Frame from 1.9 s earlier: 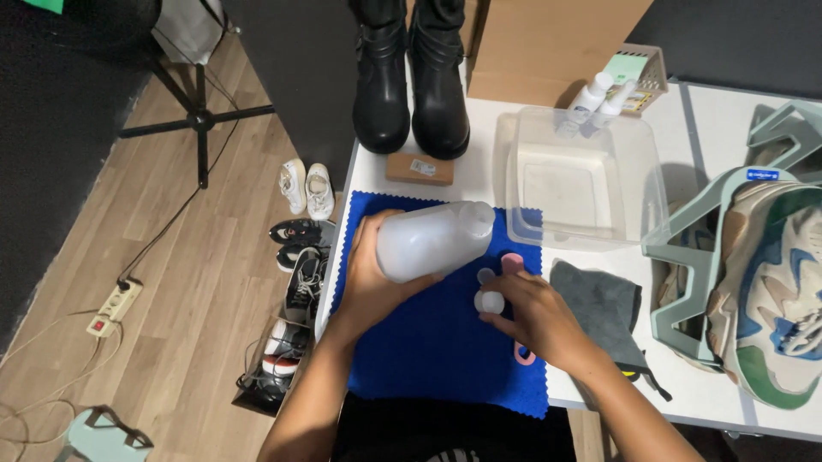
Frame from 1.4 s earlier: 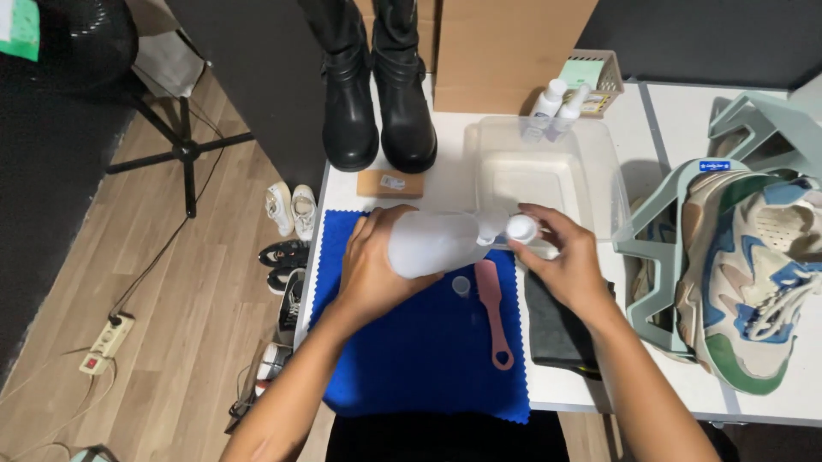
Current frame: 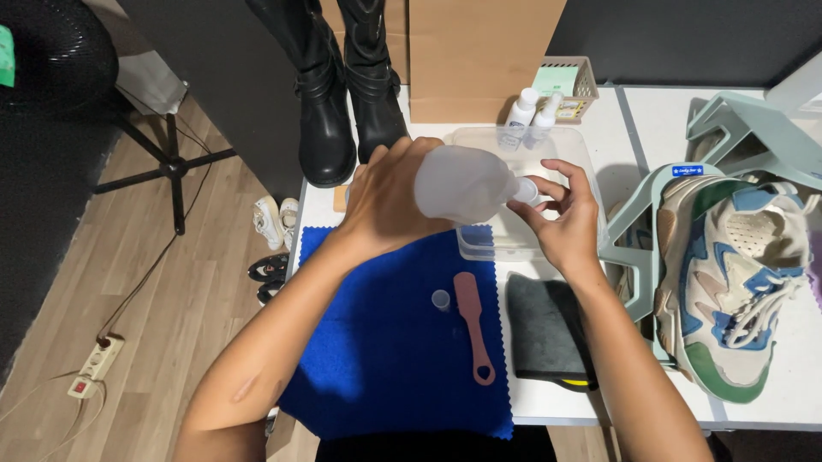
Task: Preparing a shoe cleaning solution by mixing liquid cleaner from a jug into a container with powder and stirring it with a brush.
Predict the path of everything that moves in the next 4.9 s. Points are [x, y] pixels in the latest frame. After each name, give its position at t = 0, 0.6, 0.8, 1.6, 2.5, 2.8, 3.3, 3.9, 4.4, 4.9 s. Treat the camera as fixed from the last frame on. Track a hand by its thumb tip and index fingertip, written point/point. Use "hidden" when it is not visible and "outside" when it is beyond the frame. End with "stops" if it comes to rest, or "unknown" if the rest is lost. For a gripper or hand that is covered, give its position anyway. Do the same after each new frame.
translucent shoe cleaner jug: [465, 184] [466, 184] [465, 183] [369, 269] [341, 289] [336, 294] [331, 294] [336, 304] stops
white screw cap: [525, 191] [525, 191] [526, 191] hidden hidden [536, 165] [411, 218] [516, 181] [523, 191] [525, 192]
left hand: [450, 225]/[441, 152] [452, 227]/[443, 150] [454, 228]/[444, 150] [390, 306]/[331, 251] [373, 325]/[316, 277] [364, 326]/[317, 277] [362, 327]/[315, 276] [435, 311]/[441, 297] [436, 304]/[440, 312] [418, 347]/[424, 349]
right hand: [508, 205]/[543, 165] [511, 205]/[544, 167] [511, 205]/[544, 166] [544, 202]/[529, 167] [533, 196]/[529, 179] [532, 186]/[533, 164] [416, 227]/[399, 206] [517, 185]/[531, 176] [522, 194]/[534, 184] [527, 191]/[535, 179]

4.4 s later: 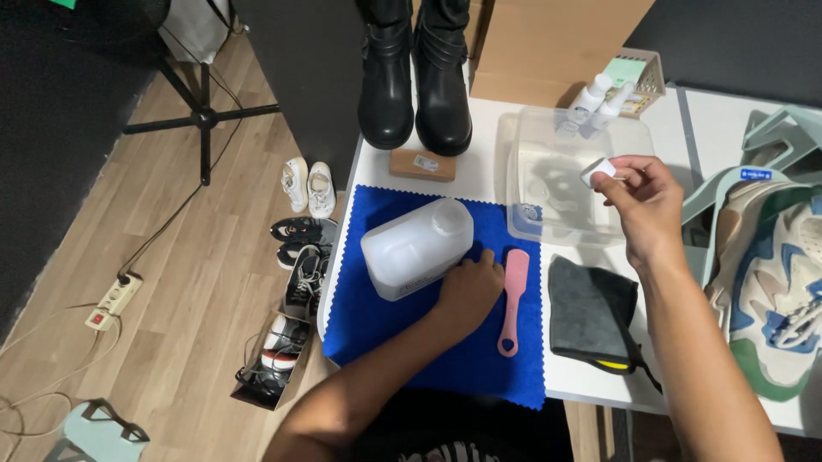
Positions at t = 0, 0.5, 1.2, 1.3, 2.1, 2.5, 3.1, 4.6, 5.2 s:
white screw cap: [598, 172] [602, 173] [592, 172] [591, 171] [581, 166] [552, 169] hidden [445, 221] [449, 213]
left hand: [482, 276]/[485, 284] [470, 311]/[476, 314] [454, 225]/[452, 199] [452, 225]/[451, 201] [460, 214]/[459, 200] [454, 222]/[451, 204] [428, 248]/[406, 208] [420, 238]/[408, 212] [420, 237]/[407, 210]
right hand: [598, 174]/[613, 166] [606, 171]/[615, 160] [599, 166]/[600, 157] [599, 166]/[600, 156] [591, 162]/[589, 153] [554, 169]/[554, 149] [460, 226]/[434, 210] [435, 235]/[443, 212] [449, 237]/[467, 197]

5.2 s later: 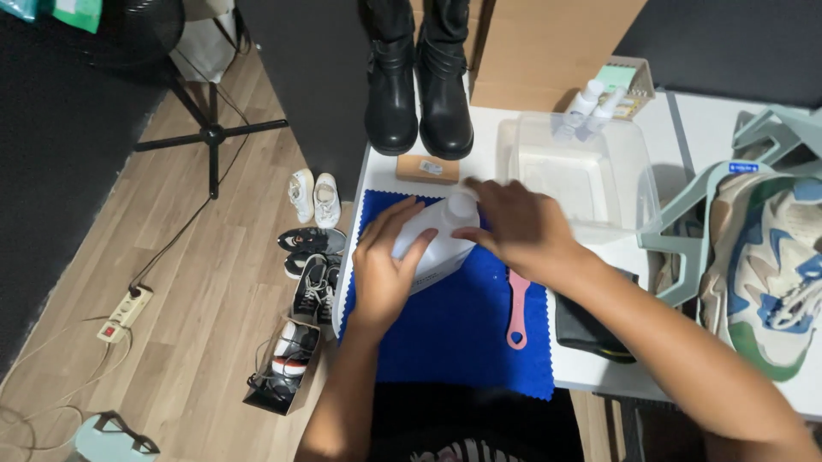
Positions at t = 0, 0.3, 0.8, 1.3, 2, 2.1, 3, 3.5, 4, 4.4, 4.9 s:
translucent shoe cleaner jug: [434, 240] [435, 241] [425, 246] [411, 249] [415, 251] [417, 248] [420, 247] [420, 248] [420, 246] [418, 247] [425, 241]
dark grey and yellow cloth: [593, 321] [597, 302] [609, 306] [435, 229] [444, 223] [448, 217] [451, 215] [448, 215] [452, 212] [450, 217] [468, 204]
left hand: [436, 229]/[423, 205] [467, 270]/[447, 253] [580, 357]/[572, 341] [418, 256]/[394, 230] [411, 244]/[398, 242] [409, 242]/[399, 239] [407, 239]/[398, 237] [407, 241]/[399, 239] [408, 243]/[398, 241] [408, 240]/[399, 240] [426, 277]/[402, 204]
right hand: [462, 230]/[477, 194] [569, 322]/[572, 291] [633, 327]/[647, 342] [461, 215]/[451, 186] [442, 227]/[434, 200] [443, 224]/[435, 194] [456, 224]/[443, 192] [454, 223]/[429, 199] [451, 219]/[441, 191] [445, 216]/[437, 196] [493, 192]/[476, 161]

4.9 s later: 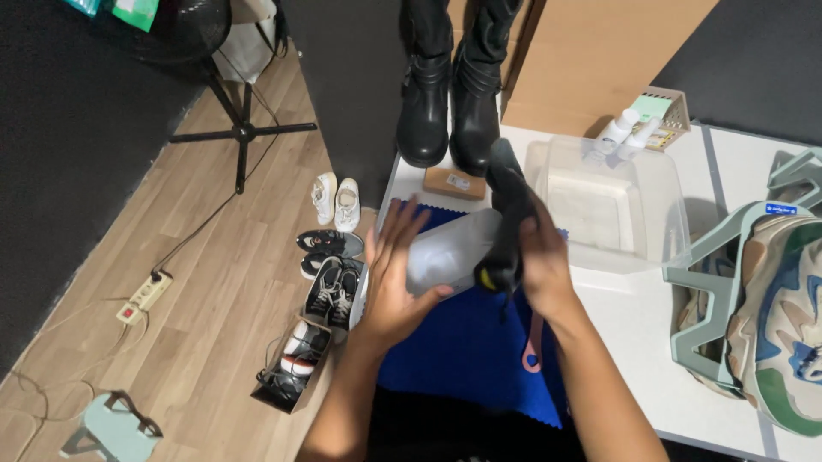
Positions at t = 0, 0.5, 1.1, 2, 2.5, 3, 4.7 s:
translucent shoe cleaner jug: [452, 252] [447, 278] [445, 262] [443, 264] [444, 264] [446, 270] [780, 94]
dark grey and yellow cloth: [506, 221] [465, 215] [486, 198] [465, 225] [465, 227] [467, 238] outside
left hand: [455, 288]/[434, 213] [440, 251]/[448, 241] [432, 288]/[403, 241] [428, 283]/[413, 233] [430, 284]/[414, 233] [429, 286]/[413, 233] [414, 347]/[396, 295]
right hand: [526, 209]/[511, 177] [478, 214]/[464, 175] [494, 178]/[488, 190] [462, 211]/[483, 211] [467, 216]/[482, 213] [466, 220]/[483, 218] outside

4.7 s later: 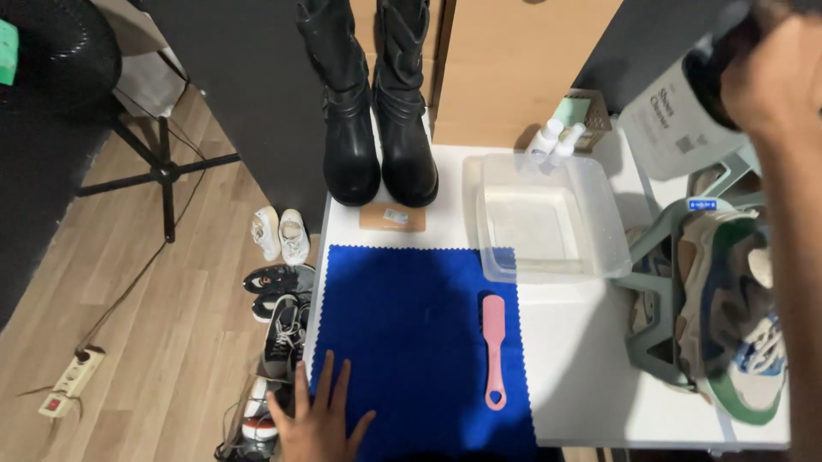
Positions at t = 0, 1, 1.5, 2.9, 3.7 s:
translucent shoe cleaner jug: [681, 118] [648, 156] [656, 156] stops
pink brush: [495, 350] [495, 350] [495, 350] [499, 343] [592, 328]
dark grey and yellow cloth: [719, 67] [687, 107] hidden [595, 349] [591, 353]
left hand: [374, 413]/[344, 362] [378, 421]/[344, 372] [404, 369]/[382, 327] [511, 393]/[509, 378] [519, 448]/[518, 430]
right hand: [749, 48]/[742, 35] [708, 94]/[718, 89] unknown

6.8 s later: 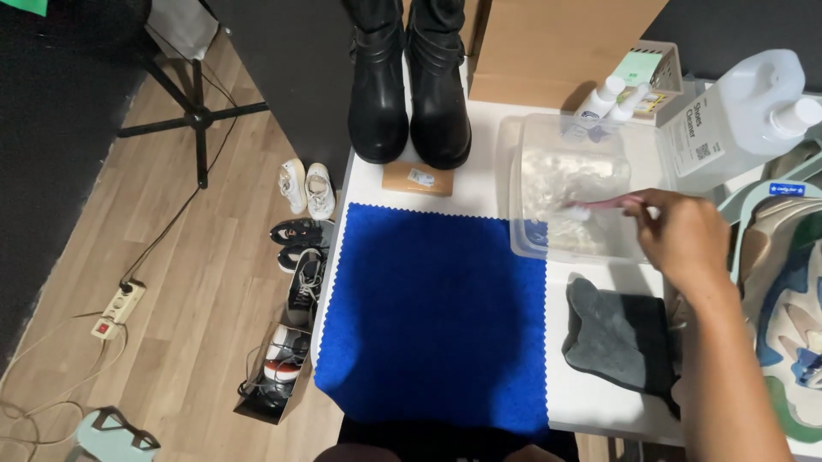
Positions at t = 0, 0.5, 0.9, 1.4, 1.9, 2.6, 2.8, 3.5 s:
pink brush: [614, 203] [601, 184] [626, 209] [628, 247] [621, 251] [531, 321] [516, 326] [505, 323]
right hand: [631, 205]/[627, 203] [614, 189]/[609, 185] [663, 230]/[648, 221] [642, 316]/[642, 280] [634, 314]/[636, 278] [567, 379]/[551, 356] [522, 382]/[513, 356] [599, 100]/[602, 88]

